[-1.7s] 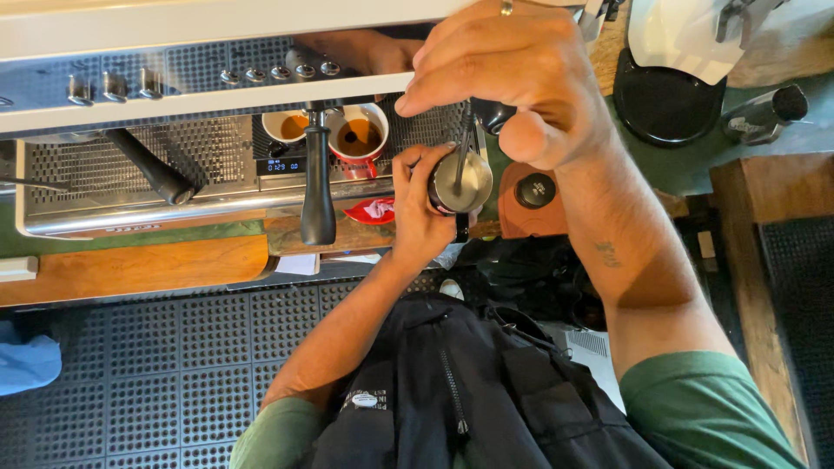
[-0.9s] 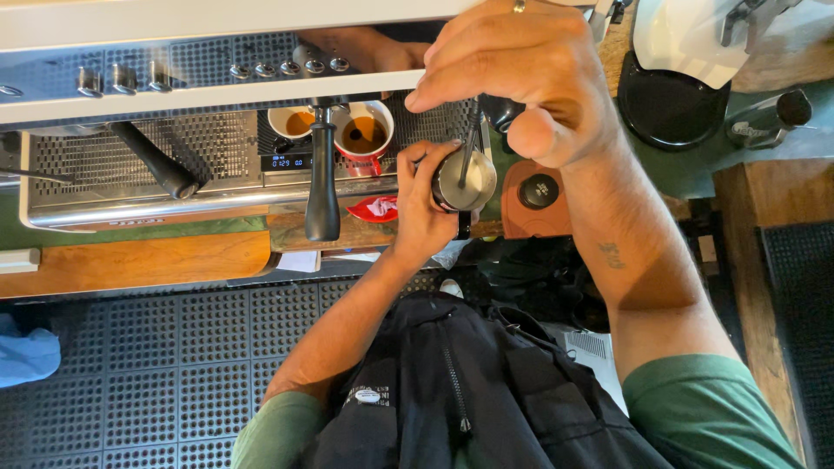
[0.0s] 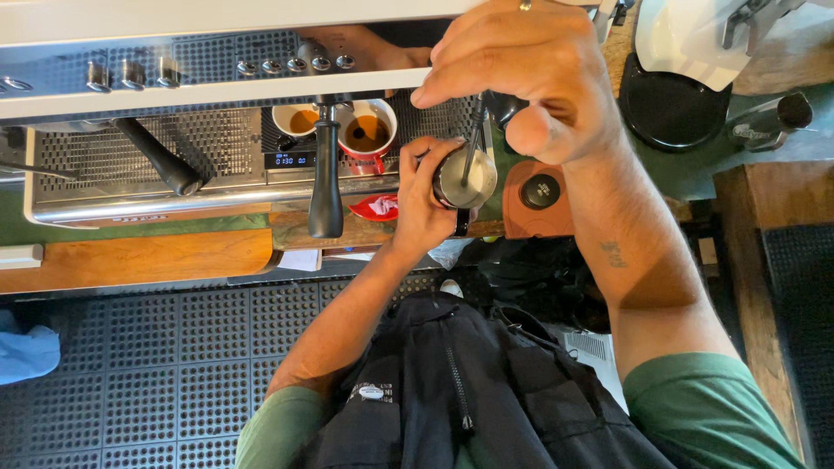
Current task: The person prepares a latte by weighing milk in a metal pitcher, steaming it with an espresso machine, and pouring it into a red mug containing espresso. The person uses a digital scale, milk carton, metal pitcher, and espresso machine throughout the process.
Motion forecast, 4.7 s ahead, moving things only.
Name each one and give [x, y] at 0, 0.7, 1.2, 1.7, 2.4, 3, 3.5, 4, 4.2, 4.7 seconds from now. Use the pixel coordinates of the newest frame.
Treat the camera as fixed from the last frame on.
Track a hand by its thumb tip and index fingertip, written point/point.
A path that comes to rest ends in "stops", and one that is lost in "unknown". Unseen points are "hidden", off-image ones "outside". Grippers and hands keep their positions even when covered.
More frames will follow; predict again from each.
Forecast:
right hand: [540, 130]/[438, 92] [535, 142]/[439, 92] [534, 139]/[435, 89] [536, 143]/[436, 84] [535, 148]/[438, 90] stops

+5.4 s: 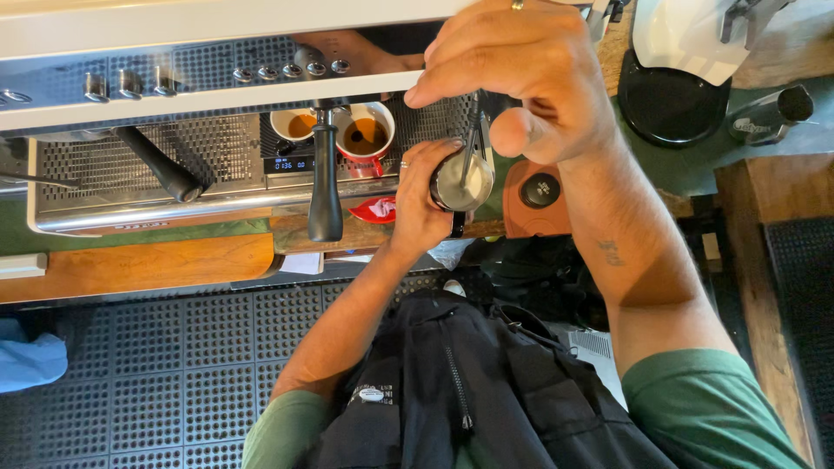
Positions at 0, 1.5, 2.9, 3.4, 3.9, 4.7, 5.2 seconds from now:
left hand: [477, 209]/[455, 145] [478, 206]/[454, 143] [475, 199]/[455, 140] [473, 197]/[456, 141] [469, 196]/[453, 143] [479, 201]/[452, 148] [480, 217]/[445, 171]
right hand: [521, 146]/[432, 94] [515, 146]/[432, 94] [510, 160]/[522, 66] [521, 185]/[496, 107] [548, 164]/[512, 72] [593, 147]/[529, 106] [625, 206]/[584, 185]

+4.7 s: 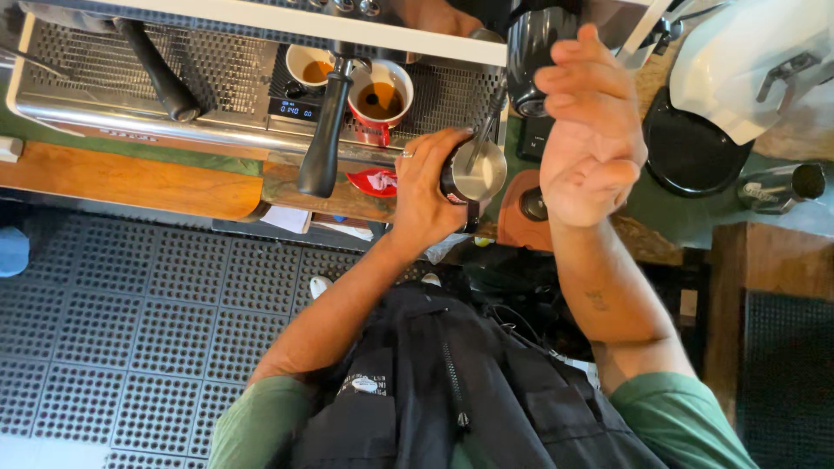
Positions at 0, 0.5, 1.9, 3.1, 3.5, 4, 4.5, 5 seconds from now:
black metal milk pitcher: [474, 173] [467, 188] [173, 171] [181, 172] stops
pink cloth: [380, 180] [380, 180] [349, 186] [463, 193] [504, 184] [444, 195] [379, 228] [387, 202]
left hand: [478, 195]/[466, 133] [475, 212]/[453, 157] [209, 189]/[139, 143] [256, 236]/[248, 225] [306, 256]/[308, 243] [340, 250]/[344, 240] [374, 266]/[376, 223] [378, 191]/[356, 184]
right hand: [609, 159]/[554, 103] [622, 233]/[587, 202] [381, 208]/[386, 208] [475, 158]/[471, 164] [533, 215]/[532, 177] [479, 155]/[455, 162] [409, 221]/[395, 200] [413, 216]/[414, 197]

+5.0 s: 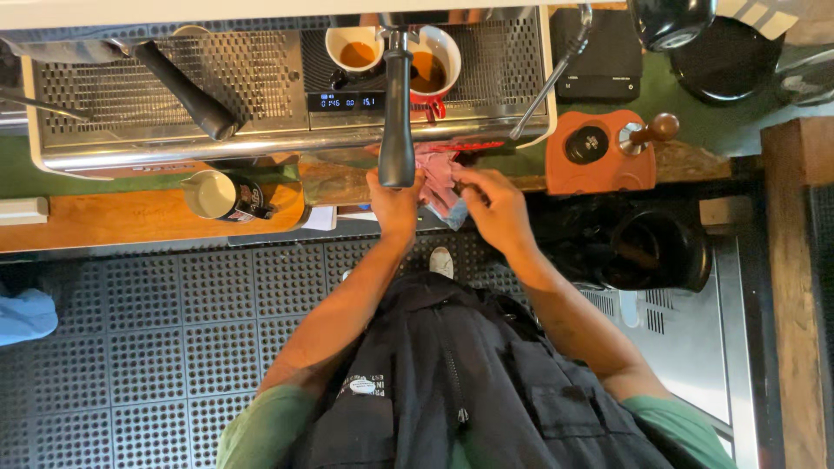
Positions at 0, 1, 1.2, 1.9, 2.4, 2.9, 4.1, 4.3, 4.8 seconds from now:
black metal milk pitcher: [224, 197] [224, 197] [224, 197] [224, 197] [224, 197] [224, 197] [221, 195] [222, 192] [77, 222]
red mug with white interior: [430, 66] [430, 66] [430, 66] [430, 66] [430, 66] [443, 82] [201, 306] [143, 322] outside
metal steam wand: [549, 83] [543, 87] [530, 65] [533, 57] [533, 57] [533, 57] hidden hidden hidden
glossy black steam knob: [672, 21] [672, 21] [672, 21] [665, 14] outside outside hidden hidden hidden
left hand: [421, 170]/[394, 168] [399, 149]/[401, 159] [393, 161]/[395, 160] [391, 164]/[396, 168] [390, 166]/[395, 167] [402, 208]/[405, 205] [145, 332]/[179, 269] [86, 344]/[125, 284] outside
right hand: [466, 187]/[464, 168] [578, 23]/[580, 29] [562, 30]/[571, 36] [631, 18]/outside [445, 107]/[466, 94] [463, 112]/[462, 117] [270, 211]/[271, 206] [265, 204]/[266, 210] [142, 235]/[143, 236]

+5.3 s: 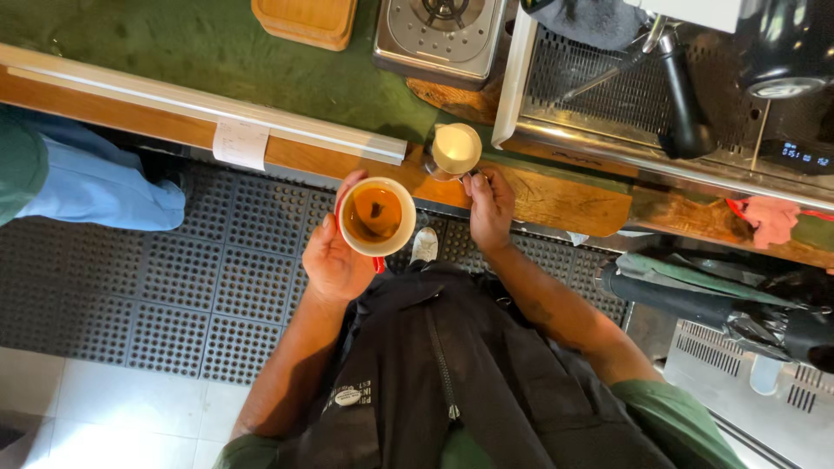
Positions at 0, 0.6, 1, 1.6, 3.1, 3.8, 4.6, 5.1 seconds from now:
black metal milk pitcher: [452, 152] [451, 155] [446, 155] [422, 214] [358, 150] [439, 108] [364, 78] [364, 78]
red mug with white interior: [377, 216] [362, 179] [343, 154] [311, 169] [307, 152] [294, 160] [347, 175] [355, 172]
left hand: [325, 216]/[362, 173] [311, 169]/[358, 138] [291, 149]/[351, 112] [246, 154]/[344, 115] [262, 160]/[331, 103] [240, 160]/[314, 112] [315, 166]/[378, 149] [329, 165]/[384, 156]
right hand: [482, 177]/[475, 187] [477, 186]/[469, 191] [476, 186]/[480, 178] [511, 274]/[565, 218] [437, 183]/[488, 154] [472, 151]/[473, 148] [350, 236]/[395, 120] [343, 234]/[392, 113]

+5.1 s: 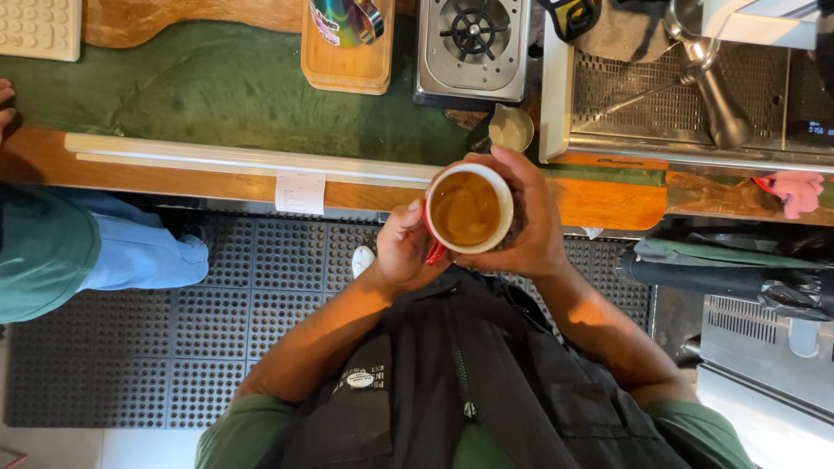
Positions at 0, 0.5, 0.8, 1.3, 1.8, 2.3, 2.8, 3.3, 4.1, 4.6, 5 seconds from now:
black metal milk pitcher: [508, 130] [508, 130] [508, 130] [508, 130] [508, 130] [508, 130] [509, 146] [598, 240] hidden hidden hidden
red mug with white interior: [469, 208] [456, 202] [458, 201] [468, 207] [459, 192] [406, 194] [399, 194] [427, 207] [437, 217] [437, 217] [441, 223]
left hand: [417, 203]/[462, 187] [401, 196]/[459, 187] [401, 195]/[460, 184] [415, 200]/[462, 186] [404, 189]/[463, 182] [351, 201]/[405, 163] [343, 207]/[391, 149] [378, 231]/[408, 153] [401, 240]/[422, 160] [402, 232]/[425, 163] [404, 235]/[432, 169]
right hand: [453, 264]/[495, 151] [447, 261]/[495, 145] [449, 260]/[501, 142] [451, 262]/[507, 137] [448, 256]/[505, 126] [527, 186]/[546, 168] [543, 167]/[542, 154] [654, 241]/[669, 194] [553, 255]/[596, 210] [554, 249]/[597, 201] [564, 251]/[607, 207]

